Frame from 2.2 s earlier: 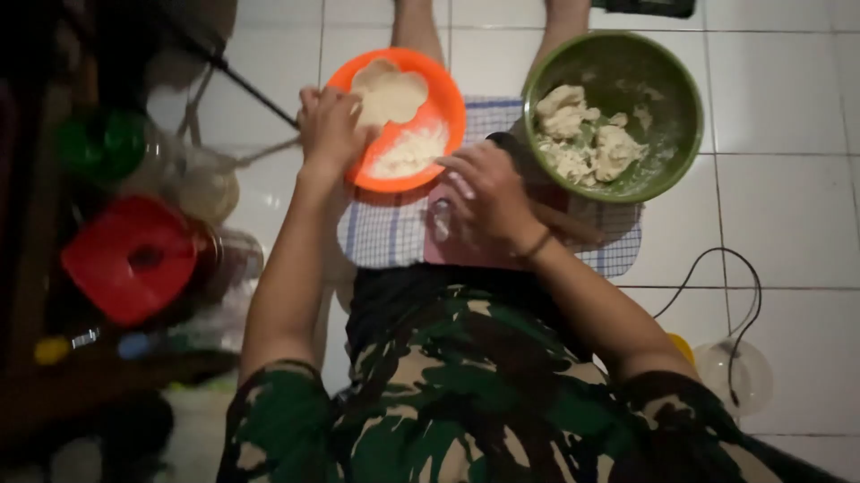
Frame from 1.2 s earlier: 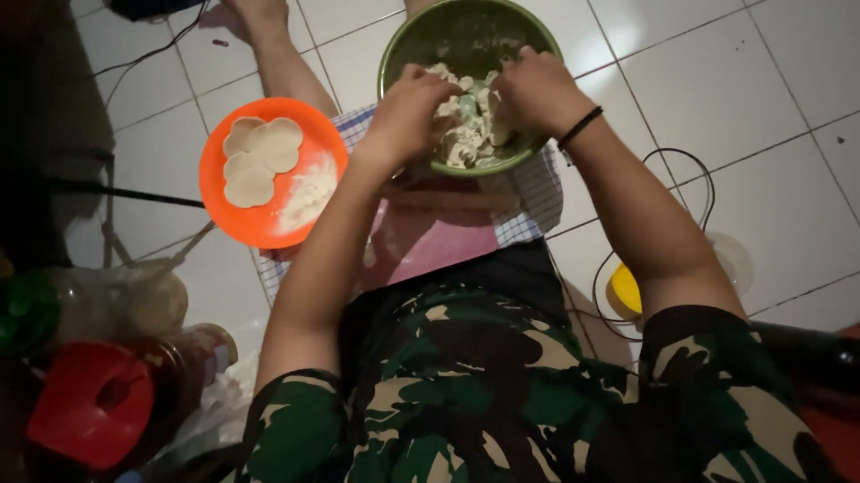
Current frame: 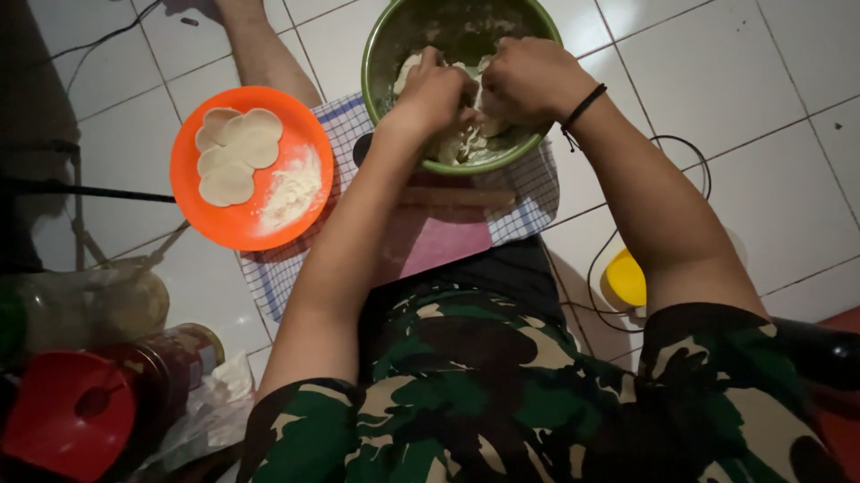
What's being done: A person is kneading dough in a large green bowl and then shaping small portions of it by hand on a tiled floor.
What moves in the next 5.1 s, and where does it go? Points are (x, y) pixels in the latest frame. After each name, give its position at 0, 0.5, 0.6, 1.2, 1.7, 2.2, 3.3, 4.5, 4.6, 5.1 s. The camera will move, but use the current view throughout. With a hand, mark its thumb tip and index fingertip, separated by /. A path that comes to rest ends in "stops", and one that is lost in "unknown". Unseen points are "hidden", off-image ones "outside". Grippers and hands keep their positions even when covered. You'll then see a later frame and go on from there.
left hand: (470, 120)/(465, 103) (472, 122)/(464, 100) (466, 118)/(465, 98) (422, 74)/(438, 55) (418, 60)/(437, 39) (434, 54)/(444, 27) (418, 10)/outside stops
right hand: (489, 102)/(503, 93) (493, 84)/(499, 78) (496, 77)/(489, 70) (487, 66)/(476, 43) (488, 63)/(481, 57) (477, 99)/(464, 82) (448, 65)/(435, 52) (443, 51)/(436, 40) (453, 51)/(441, 45) (459, 62)/(458, 68)

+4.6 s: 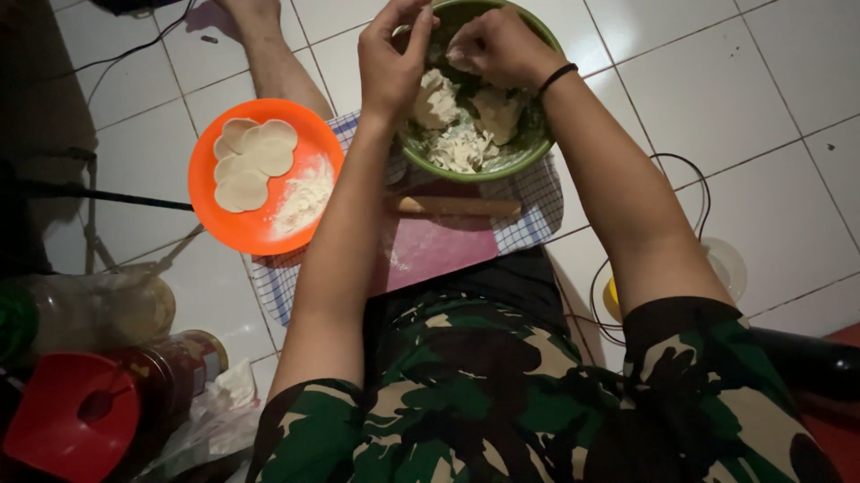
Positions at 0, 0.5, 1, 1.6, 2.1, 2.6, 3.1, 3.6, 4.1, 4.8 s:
small lump of dough: (458, 56) (462, 64) (460, 67) (457, 70) (454, 59) (451, 63) (446, 63) (444, 76) (451, 63) (451, 51)
right hand: (462, 56)/(450, 51) (467, 68)/(466, 73) (458, 89)/(459, 93) (464, 83)/(454, 76) (453, 79)/(452, 58) (455, 81)/(442, 72) (439, 75)/(442, 63) (441, 83)/(436, 76) (440, 71)/(438, 72) (451, 66)/(430, 37)

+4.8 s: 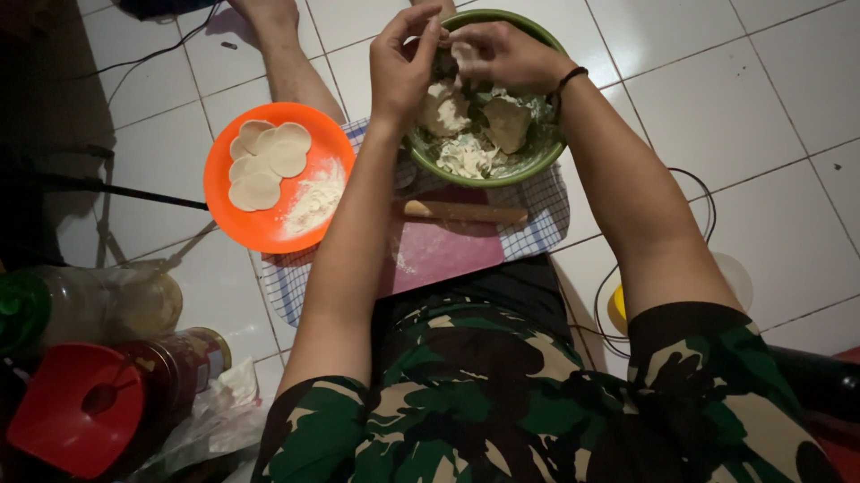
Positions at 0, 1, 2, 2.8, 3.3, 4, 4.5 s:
small lump of dough: (464, 55) (456, 64) (473, 56) (465, 69) (456, 47) (453, 36) (461, 32)
left hand: (439, 26)/(443, 9) (447, 32)/(446, 12) (465, 53)/(459, 26) (467, 54)/(463, 34) (459, 50)/(451, 31) (444, 34)/(444, 22) (447, 44)/(449, 26)
right hand: (463, 70)/(443, 41) (462, 90)/(437, 53) (464, 71)/(455, 66) (457, 74)/(451, 35) (454, 73)/(452, 28) (463, 71)/(452, 4) (465, 51)/(454, 13)

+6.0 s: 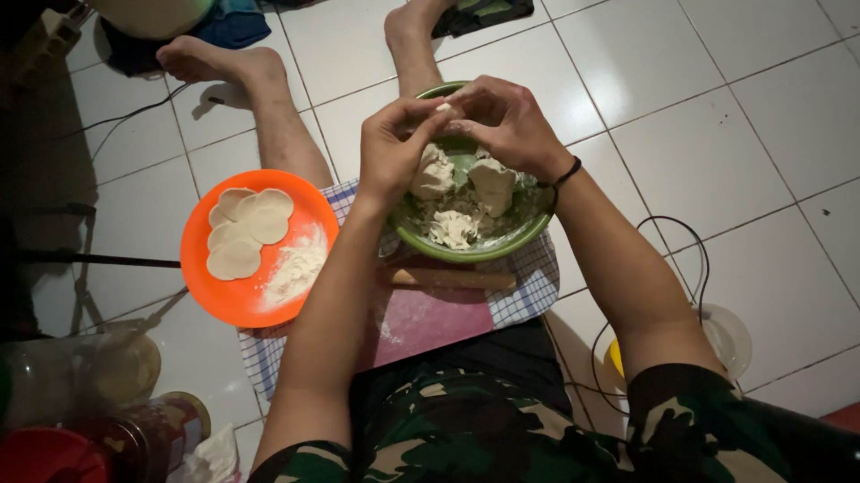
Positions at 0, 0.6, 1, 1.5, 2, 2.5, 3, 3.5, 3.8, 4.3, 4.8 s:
small lump of dough: (446, 110) (444, 111) (450, 116) (445, 116) (452, 123) (415, 259) (406, 289) (406, 299) (409, 299) (402, 297) (401, 292)
left hand: (446, 121)/(446, 105) (434, 114)/(432, 99) (444, 117)/(440, 100) (436, 109)/(438, 93) (448, 123)/(441, 107) (420, 273)/(401, 238) (416, 295)/(404, 279) (413, 298)/(401, 292) (413, 298)/(394, 272) (398, 293)/(396, 272) (394, 286)/(389, 268)
right hand: (451, 130)/(448, 107) (452, 142)/(443, 91) (453, 129)/(448, 92) (444, 134)/(435, 94) (452, 130)/(448, 110) (423, 271)/(417, 246) (410, 295)/(406, 280) (409, 316)/(400, 286) (402, 317)/(395, 285) (400, 311)/(394, 286) (399, 302)/(396, 281)

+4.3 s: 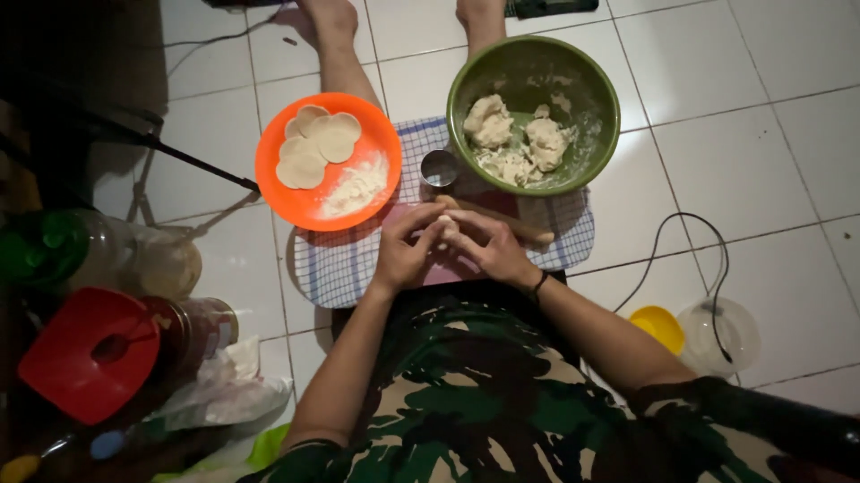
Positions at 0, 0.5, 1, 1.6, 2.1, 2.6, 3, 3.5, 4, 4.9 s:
right hand: (443, 239)/(441, 217) (443, 233)/(442, 213) (439, 228)/(441, 206) (441, 229)/(454, 200) (444, 228)/(445, 211) (443, 234)/(442, 216) (442, 229)/(442, 207) (441, 230)/(445, 208) (446, 235)/(446, 204) (444, 229)/(455, 190)

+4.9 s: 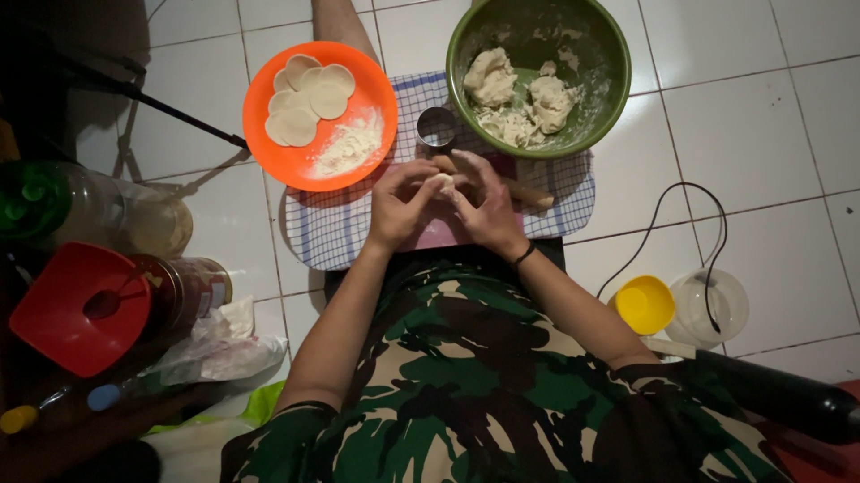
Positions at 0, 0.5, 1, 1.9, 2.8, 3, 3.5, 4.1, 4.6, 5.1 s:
left hand: (444, 180)/(438, 169) (434, 174)/(429, 159) (442, 181)/(436, 164) (441, 185)/(443, 168) (438, 190)/(440, 156) (434, 184)/(440, 156) (432, 169)/(439, 157) (430, 165)/(440, 159) (436, 169)/(442, 161) (385, 200)/(389, 187)
right hand: (439, 193)/(451, 152) (440, 195)/(452, 150) (437, 197)/(440, 161) (438, 198)/(439, 156) (432, 199)/(436, 160) (432, 197)/(438, 163) (495, 217)/(496, 199) (516, 203)/(518, 190) (513, 203)/(513, 189) (508, 202)/(505, 189)

